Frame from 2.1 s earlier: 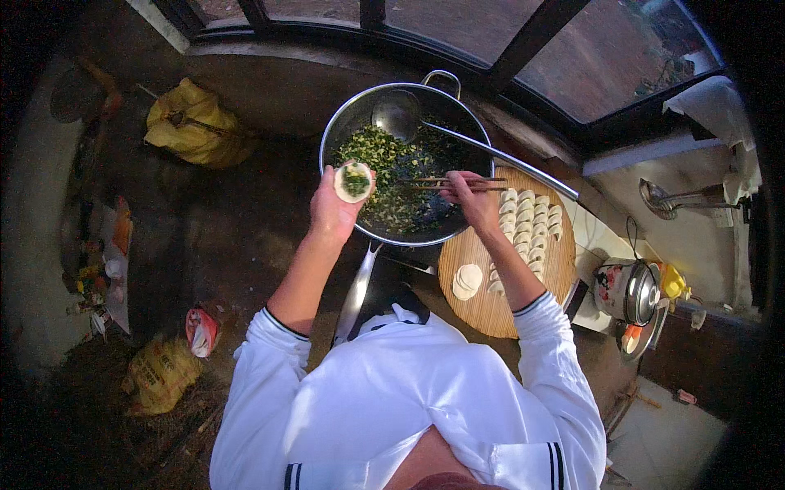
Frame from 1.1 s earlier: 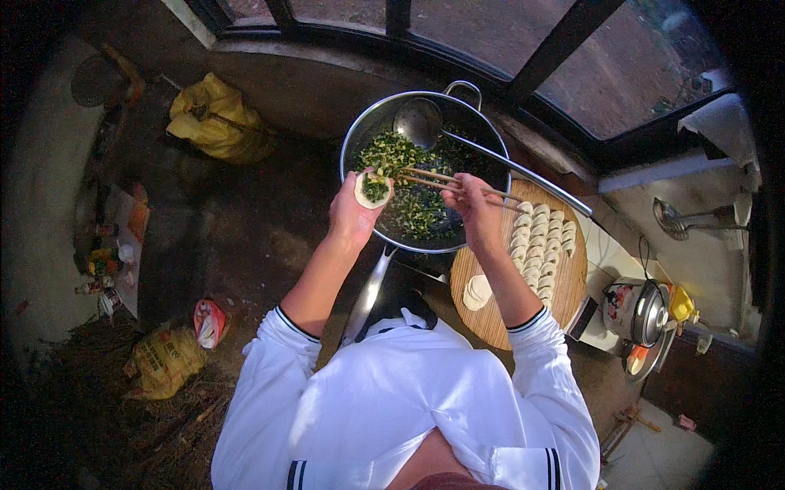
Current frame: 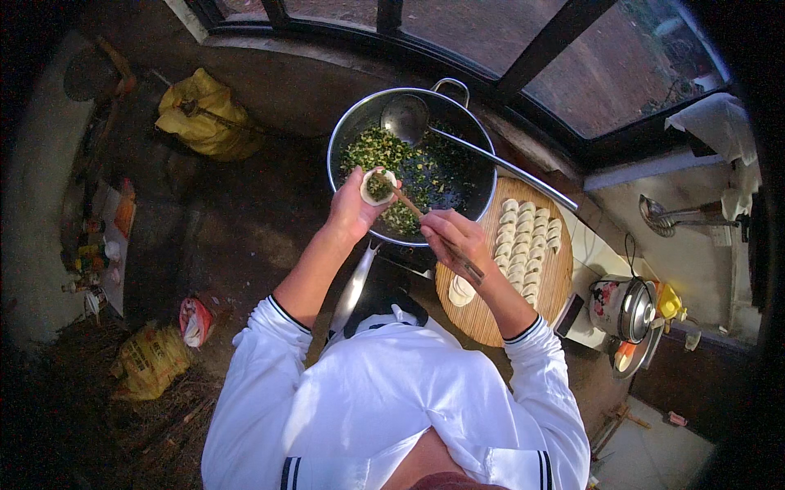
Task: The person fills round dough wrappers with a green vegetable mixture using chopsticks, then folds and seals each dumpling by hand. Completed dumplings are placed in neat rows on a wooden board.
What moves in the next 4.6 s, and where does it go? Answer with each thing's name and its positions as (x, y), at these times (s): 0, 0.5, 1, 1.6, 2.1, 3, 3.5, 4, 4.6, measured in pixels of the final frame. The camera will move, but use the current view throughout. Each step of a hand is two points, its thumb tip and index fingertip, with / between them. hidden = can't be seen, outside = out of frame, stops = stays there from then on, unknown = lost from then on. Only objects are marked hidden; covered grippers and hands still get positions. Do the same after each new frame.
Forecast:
pair of wooden chopsticks: (435, 232) (447, 202) (460, 203) (460, 203) (478, 192) (416, 198) stops
dumpling wrapper with green filling: (379, 186) (380, 188) (387, 199) (386, 200) (384, 199) (397, 212) stops
left hand: (356, 168)/(382, 169) (358, 167)/(386, 170) (366, 168)/(397, 180) (367, 170)/(397, 184) (371, 173)/(396, 186) (395, 194)/(410, 194) (402, 208)/(415, 208) (416, 229)/(421, 210) (417, 223)/(424, 208)
right hand: (427, 228)/(426, 219) (462, 207)/(457, 200) (477, 190)/(463, 193) (475, 189)/(461, 194) (501, 188)/(486, 186) (410, 231)/(407, 222) (407, 231)/(404, 223) (415, 218)/(418, 210) (418, 219)/(417, 206)

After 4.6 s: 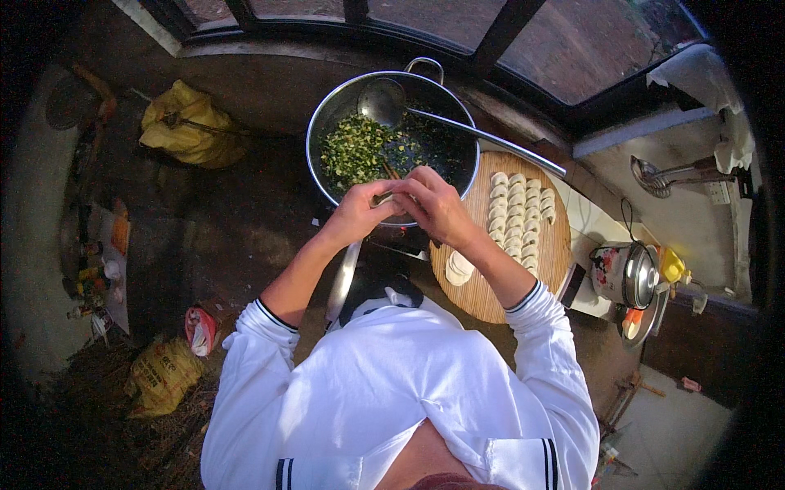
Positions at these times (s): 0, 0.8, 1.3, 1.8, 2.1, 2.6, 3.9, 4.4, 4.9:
dumpling wrapper with green filling: (384, 197) (387, 194) (389, 182) (391, 184) (391, 183) (393, 186) (392, 192) (397, 200) (398, 201)
left hand: (400, 204)/(406, 188) (408, 202)/(408, 175) (389, 188)/(395, 170) (393, 189)/(395, 171) (395, 190)/(396, 172) (399, 191)/(400, 174) (401, 198)/(401, 179) (405, 204)/(407, 181) (409, 209)/(410, 182)
right hand: (400, 200)/(398, 187) (405, 195)/(403, 186) (409, 195)/(406, 182) (412, 192)/(412, 180) (413, 192)/(414, 181) (411, 193)/(416, 183) (413, 199)/(413, 186) (414, 199)/(415, 189) (415, 200)/(417, 191)

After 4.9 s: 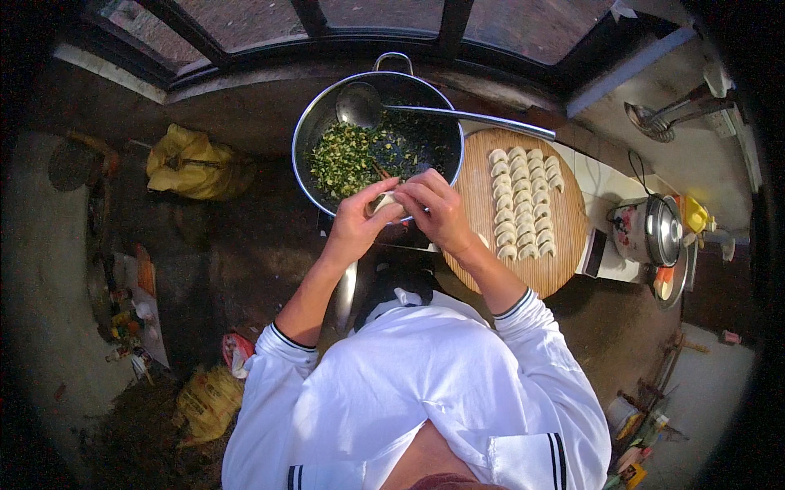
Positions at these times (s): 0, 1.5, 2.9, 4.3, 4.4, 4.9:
dumpling wrapper with green filling: (385, 202) (386, 197) (393, 206) (401, 207) (404, 214) (405, 224)
left hand: (397, 208)/(395, 181) (398, 209)/(398, 187) (402, 218)/(403, 195) (408, 219)/(409, 205) (407, 219)/(409, 206) (405, 222)/(402, 220)

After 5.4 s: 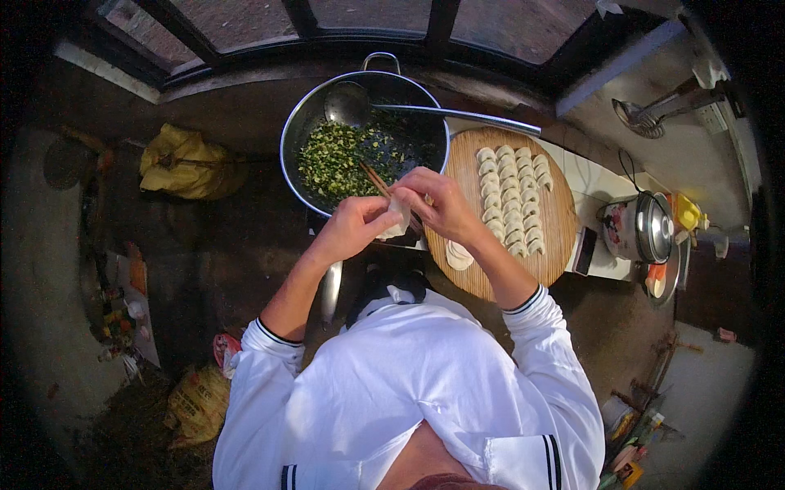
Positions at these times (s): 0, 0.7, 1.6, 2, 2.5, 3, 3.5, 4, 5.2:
dumpling wrapper with green filling: (395, 217) (412, 214) (435, 205) (443, 202) (450, 202) (465, 208) (484, 219) (500, 231) (513, 249)
left hand: (396, 218)/(392, 220) (415, 211)/(413, 214) (436, 198)/(437, 192) (443, 199)/(443, 190) (451, 200)/(450, 191) (465, 213)/(465, 203) (483, 225)/(480, 216) (496, 238)/(493, 231) (504, 255)/(512, 232)
right hand: (399, 199)/(398, 195) (422, 199)/(423, 195) (450, 196)/(451, 196) (459, 197)/(459, 199) (466, 202)/(465, 205) (480, 212)/(480, 213) (500, 222)/(499, 227) (516, 233)/(511, 237) (519, 257)/(526, 248)

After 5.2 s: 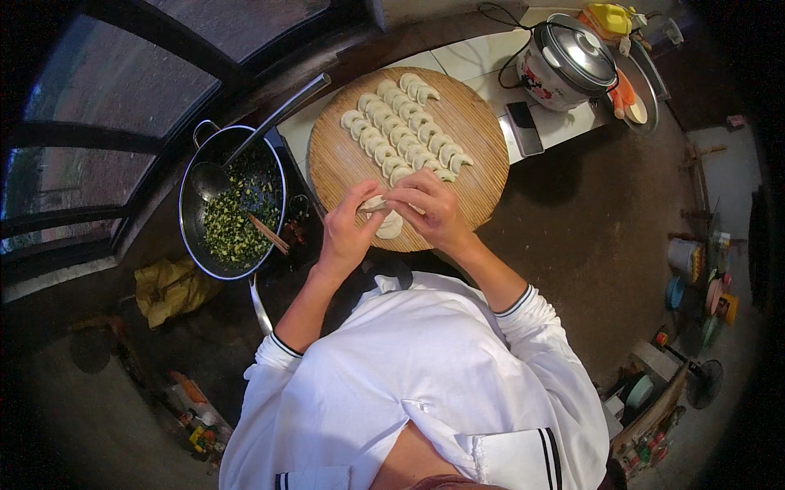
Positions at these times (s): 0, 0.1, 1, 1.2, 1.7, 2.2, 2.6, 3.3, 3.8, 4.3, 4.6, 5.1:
pair of wooden chopsticks: (267, 234) (267, 234) (267, 234) (267, 234) (267, 234) (267, 234) (267, 234) (267, 234) (260, 231) (234, 209) (251, 181) (253, 190)
dumpling wrapper with green filling: (375, 205) (379, 203) (422, 177) (445, 125) (436, 107) stops
round dough wrapper: (389, 223) (389, 223) (389, 223) (389, 223) (389, 223) (389, 223) (384, 218) (367, 242) (250, 307) (239, 297) (233, 297) (222, 285)
left hand: (384, 210)/(374, 184) (388, 211)/(380, 186) (410, 207)/(409, 177) (398, 220)/(395, 191) (382, 240)/(375, 220) (381, 243)/(374, 231) (383, 239)/(380, 234) (350, 235)/(370, 226) (243, 306)/(251, 289) (230, 299)/(237, 283) (225, 299)/(231, 284) (214, 284)/(219, 270)
right hand: (393, 205)/(392, 192) (396, 206)/(395, 191) (422, 179)/(422, 165) (448, 130)/(442, 118) (443, 108)/(433, 101) (428, 132)/(423, 124) (385, 209)/(383, 201) (372, 234)/(372, 226) (294, 240)/(271, 236) (227, 204)/(229, 201) (247, 173)/(250, 174) (250, 182)/(252, 186)

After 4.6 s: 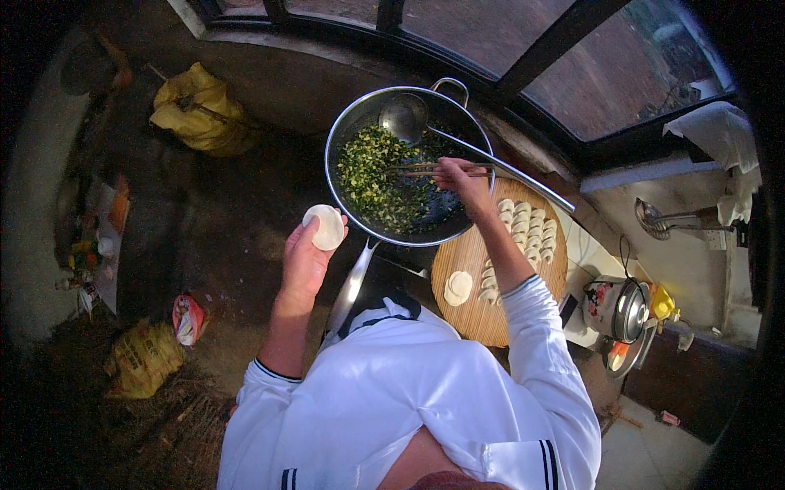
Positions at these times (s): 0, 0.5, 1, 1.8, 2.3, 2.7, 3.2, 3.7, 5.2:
pair of wooden chopsticks: (442, 169) (429, 174) (444, 175) (429, 177) (440, 177) (426, 214) (431, 220) (441, 188) (458, 189)
round dough wrapper: (324, 227) (328, 204) (352, 183) (327, 179) (346, 183) (371, 175) (373, 179) (341, 176) (380, 176)
left hand: (315, 219)/(327, 210) (320, 194)/(332, 187) (342, 171)/(350, 167) (312, 168)/(327, 164) (334, 171)/(347, 168) (355, 161)/(370, 160) (354, 164)/(373, 163) (317, 163)/(339, 160) (355, 158)/(379, 158)
right hand: (446, 161)/(439, 159) (433, 164)/(425, 165) (453, 166)/(442, 165) (429, 166)/(423, 169) (448, 169)/(438, 170) (425, 214)/(424, 203) (435, 217)/(433, 209) (441, 176)/(435, 181) (476, 181)/(462, 180)

